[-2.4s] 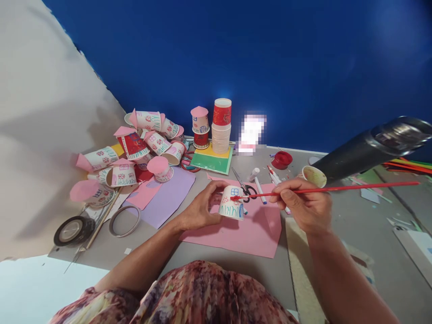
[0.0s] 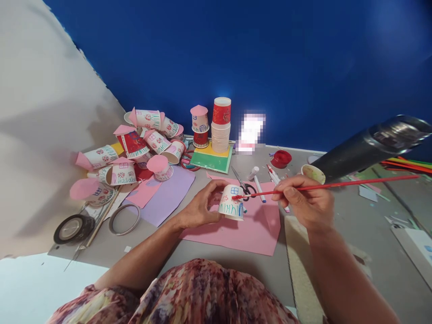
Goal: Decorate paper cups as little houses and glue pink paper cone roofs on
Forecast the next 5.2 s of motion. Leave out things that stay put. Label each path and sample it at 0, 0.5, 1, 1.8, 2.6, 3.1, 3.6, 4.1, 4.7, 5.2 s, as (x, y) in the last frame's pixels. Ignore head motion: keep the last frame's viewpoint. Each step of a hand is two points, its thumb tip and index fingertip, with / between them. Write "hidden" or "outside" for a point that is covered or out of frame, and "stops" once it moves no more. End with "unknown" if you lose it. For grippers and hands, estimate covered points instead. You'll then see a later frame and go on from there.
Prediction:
long red paintbrush: (325, 186) (327, 186) (333, 185) (335, 183) (333, 184) (332, 183) (334, 182) (333, 183) (334, 184) (328, 184)
right hand: (283, 187)/(277, 191) (285, 188)/(280, 191) (286, 186)/(280, 189) (289, 184)/(283, 187) (285, 186)/(280, 190) (286, 186)/(281, 189) (291, 185)/(285, 189) (292, 186)/(286, 190) (291, 185)/(284, 187) (283, 187)/(278, 191)

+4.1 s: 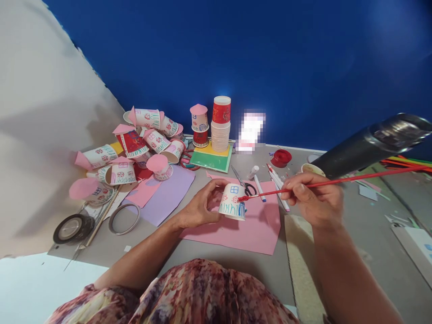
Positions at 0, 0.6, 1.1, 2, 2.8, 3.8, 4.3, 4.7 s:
white paper cup with drawn windows, flowers and grass: (233, 201) (233, 202) (232, 203) (231, 196) (226, 185) (231, 198) (215, 180) (206, 177)
long red paintbrush: (334, 182) (335, 182) (329, 183) (356, 180) (335, 124) (304, 124) stops
white marker with green end: (244, 208) (244, 208) (244, 208) (244, 208) (244, 208) (244, 208) (244, 208) (231, 199)
left hand: (227, 222)/(231, 188) (227, 221)/(232, 189) (227, 221)/(232, 190) (228, 215)/(228, 184) (226, 193)/(218, 173) (225, 211)/(232, 184) (215, 194)/(207, 169) (207, 190)/(198, 170)
right hand: (292, 184)/(286, 189) (291, 184)/(284, 186) (284, 185)/(278, 190) (313, 169)/(307, 171) (315, 129)/(309, 140) (240, 214)/(243, 175) (246, 201)/(248, 202) (238, 204)/(239, 201)

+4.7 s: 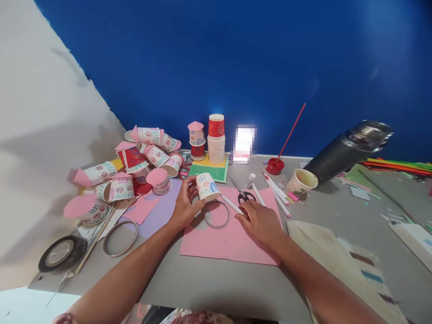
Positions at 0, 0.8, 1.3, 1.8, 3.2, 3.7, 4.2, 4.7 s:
white paper cup with drawn windows, flowers and grass: (207, 187) (211, 191) (218, 200) (221, 205) (226, 210) stops
white marker with green end: (233, 205) (243, 197) (254, 197) (251, 197) (254, 209) (253, 209) (253, 210) (250, 213)
left hand: (208, 200)/(199, 181) (213, 206)/(205, 183) (217, 216)/(213, 189) (228, 222)/(219, 193) (223, 223)/(225, 196) stops
right hand: (240, 213)/(241, 211) (252, 205)/(246, 199) (260, 196)/(260, 204) (260, 199)/(257, 203) (251, 211)/(251, 209) (251, 211)/(250, 209) (251, 211)/(250, 210) (249, 214)/(247, 213)

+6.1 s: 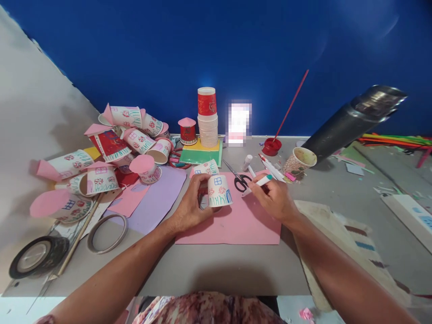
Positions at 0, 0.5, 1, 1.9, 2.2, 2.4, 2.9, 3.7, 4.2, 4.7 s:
white marker with green end: (257, 185) (258, 185) (265, 180) (257, 196) stops
left hand: (220, 207)/(214, 180) (221, 207)/(213, 180) (221, 208)/(214, 181) (212, 210)/(220, 183) (212, 210)/(220, 184) (213, 210)/(220, 184) (212, 211)/(220, 184) (213, 211)/(218, 183) (213, 211)/(218, 183) (214, 208)/(220, 182)
right hand: (250, 182)/(252, 190) (250, 183)/(253, 190) (261, 181)/(256, 178) (246, 198)/(246, 198) (246, 197)/(247, 197) (247, 196)/(247, 196) (246, 197)/(246, 198) (247, 197)/(248, 199) stops

